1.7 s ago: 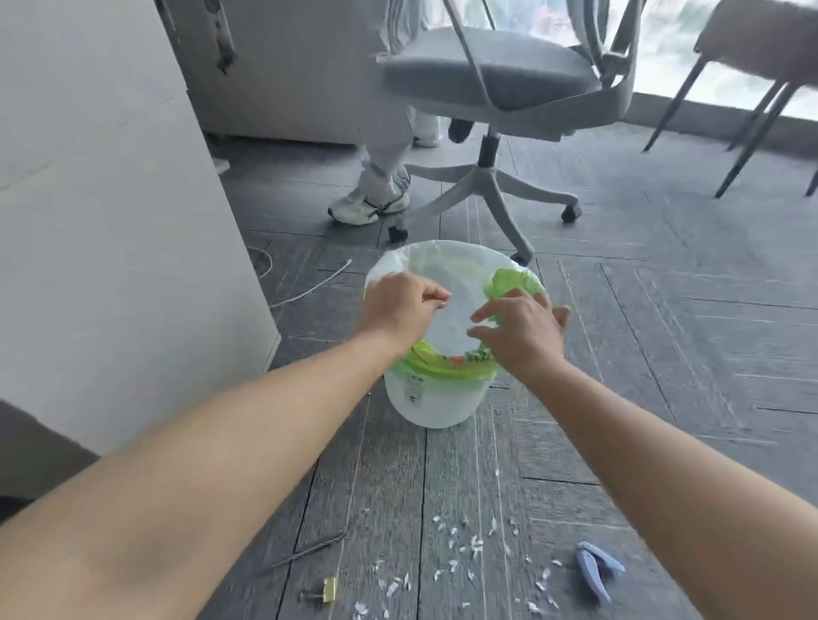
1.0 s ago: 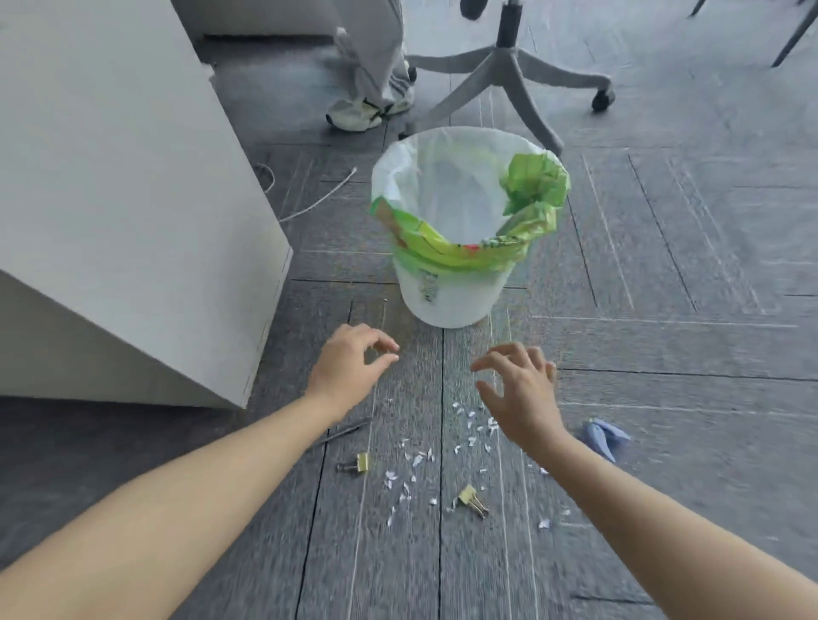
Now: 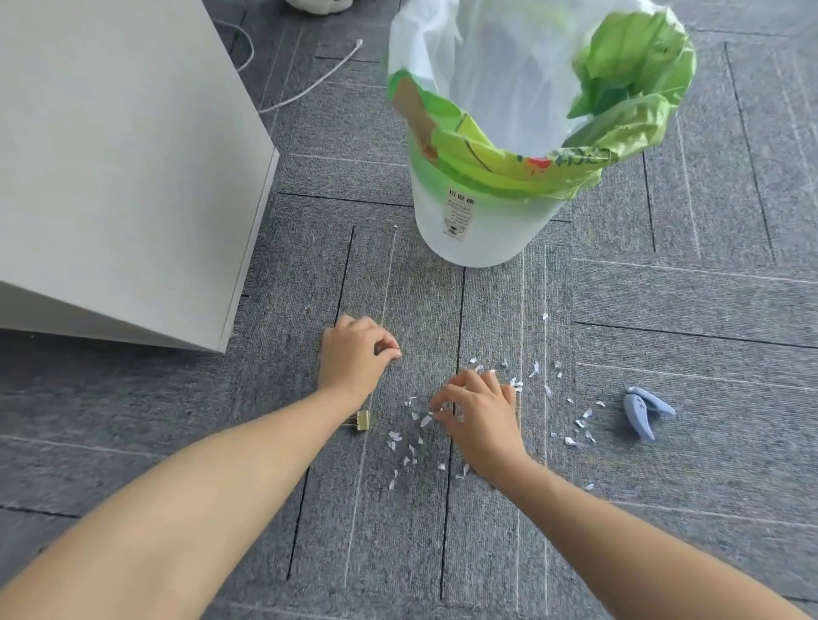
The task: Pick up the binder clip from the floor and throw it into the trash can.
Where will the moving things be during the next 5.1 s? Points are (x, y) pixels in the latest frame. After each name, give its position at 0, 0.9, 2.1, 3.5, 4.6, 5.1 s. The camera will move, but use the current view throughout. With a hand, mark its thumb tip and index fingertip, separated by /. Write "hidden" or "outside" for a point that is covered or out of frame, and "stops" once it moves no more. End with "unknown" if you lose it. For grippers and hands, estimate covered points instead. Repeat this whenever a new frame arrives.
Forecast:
left hand: (403, 348)/(397, 346) (396, 420)/(391, 416) (405, 439)/(398, 436) (523, 185)/(548, 133) (485, 373)/(476, 348) (484, 361)/(476, 358)
right hand: (432, 409)/(432, 403) (417, 421)/(433, 408) (441, 443)/(451, 441) (576, 207)/(569, 189) (512, 389)/(514, 371) (509, 381)/(511, 376)

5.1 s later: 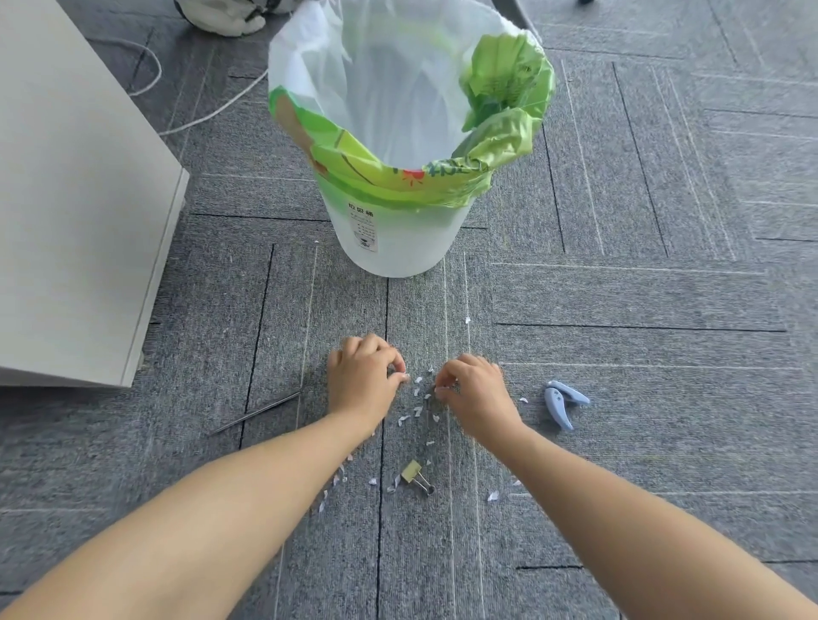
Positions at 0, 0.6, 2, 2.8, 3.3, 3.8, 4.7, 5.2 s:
left hand: (409, 369)/(402, 367) (404, 367)/(404, 368) (412, 247)/(416, 201) (405, 375)/(400, 363) (409, 370)/(404, 368) (424, 375)/(418, 370) (420, 385)/(417, 384) (424, 391)/(422, 375)
right hand: (435, 387)/(438, 382) (454, 387)/(439, 394) (447, 272)/(461, 214) (424, 372)/(428, 359) (457, 367)/(458, 366) (454, 377)/(467, 362) (433, 402)/(440, 400) (435, 416)/(442, 415)

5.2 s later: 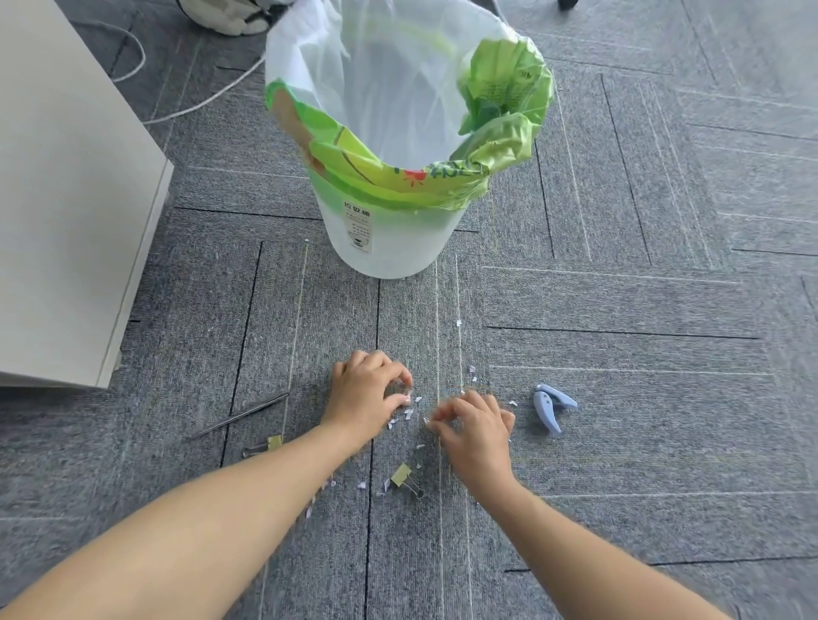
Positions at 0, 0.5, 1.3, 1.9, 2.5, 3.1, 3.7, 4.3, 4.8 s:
white paper scraps: (409, 413) (406, 415) (384, 436) (388, 432) (387, 437) (381, 452) (406, 429) (428, 403) (430, 407)
left hand: (415, 394)/(414, 378) (417, 394)/(412, 392) (403, 426)/(398, 423) (401, 426)/(399, 404) (401, 420)/(397, 416) (390, 427)/(388, 425) (411, 408)/(408, 408) (425, 393)/(421, 386) (426, 393)/(422, 390)
right hand: (426, 419)/(433, 418) (413, 419)/(418, 416) (403, 415)/(410, 410) (428, 435)/(435, 432) (417, 422)/(428, 415) (419, 452)/(426, 449) (419, 441)/(421, 437) (457, 399)/(469, 387) (455, 398)/(462, 396)

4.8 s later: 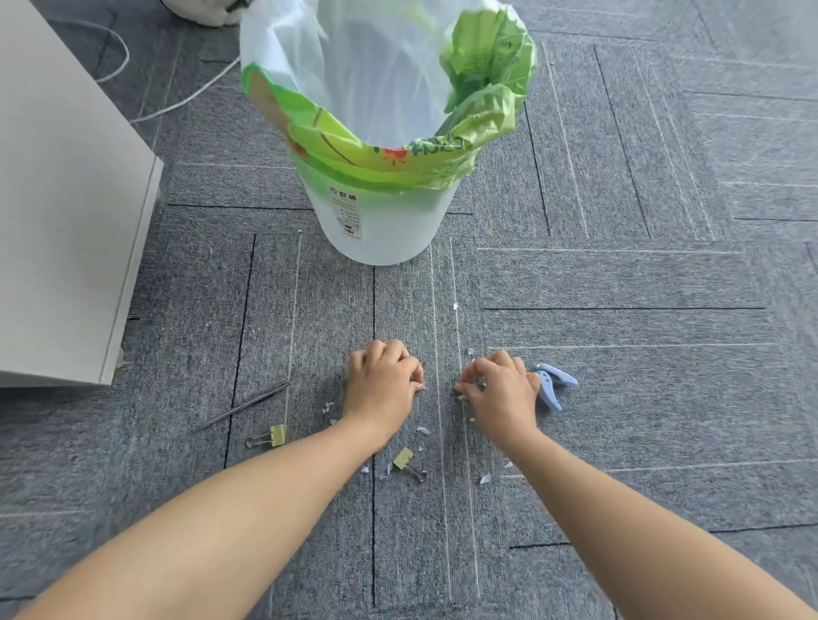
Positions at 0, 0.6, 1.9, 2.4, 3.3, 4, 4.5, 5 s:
white paper scraps: (422, 386) (425, 257) hidden hidden hidden hidden hidden hidden
left hand: (425, 377)/(421, 375) (425, 263)/(426, 264) (337, 402)/(348, 386) (330, 427)/(338, 412) (375, 417)/(360, 407) (371, 409)/(365, 410) (381, 145)/(368, 153) (375, 45)/(353, 54)
right hand: (454, 381)/(461, 378) (454, 273)/(466, 274) (425, 429)/(426, 421) (423, 448)/(427, 424) (415, 440)/(420, 425) (422, 426)/(419, 425) (432, 168)/(435, 163) (440, 59)/(445, 59)

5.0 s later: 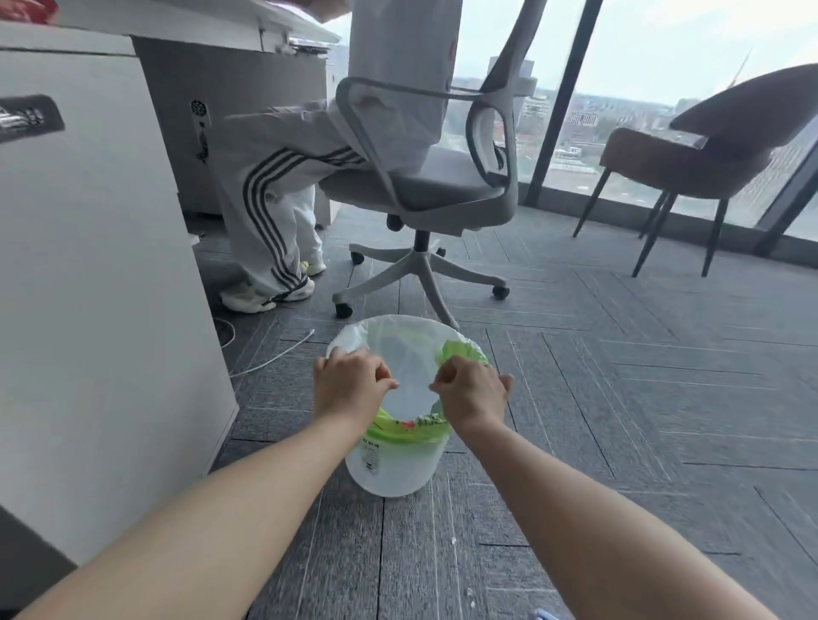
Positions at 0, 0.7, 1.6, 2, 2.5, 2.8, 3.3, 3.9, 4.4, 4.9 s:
white paper scraps: hidden hidden outside outside outside outside outside outside (499, 547) (423, 395)
left hand: (400, 374)/(389, 377) (443, 432)/(453, 376) outside/(483, 615) outside outside outside outside outside (479, 557)/(476, 560) (383, 377)/(384, 381)
right hand: (433, 376)/(436, 376) (458, 415)/(465, 384) outside outside outside outside outside outside (498, 544)/(500, 543) (428, 382)/(424, 385)

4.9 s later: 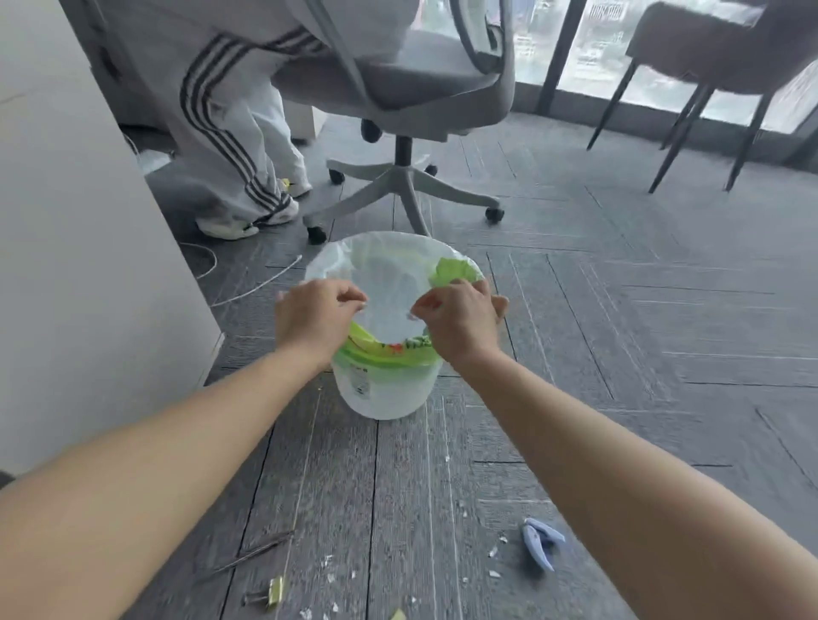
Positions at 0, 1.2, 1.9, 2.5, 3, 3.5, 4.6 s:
left hand: (367, 297)/(368, 302) (466, 495)/(467, 491) (469, 498)/(469, 491) (474, 508)/(471, 503) (474, 509)/(470, 505) (450, 483)/(449, 483) (458, 467)/(452, 456)
right hand: (417, 302)/(413, 305) (511, 531)/(511, 527) (504, 534)/(503, 532) (499, 558)/(495, 553) (490, 581)/(495, 573) (488, 547)/(490, 547) (486, 534)/(489, 526)

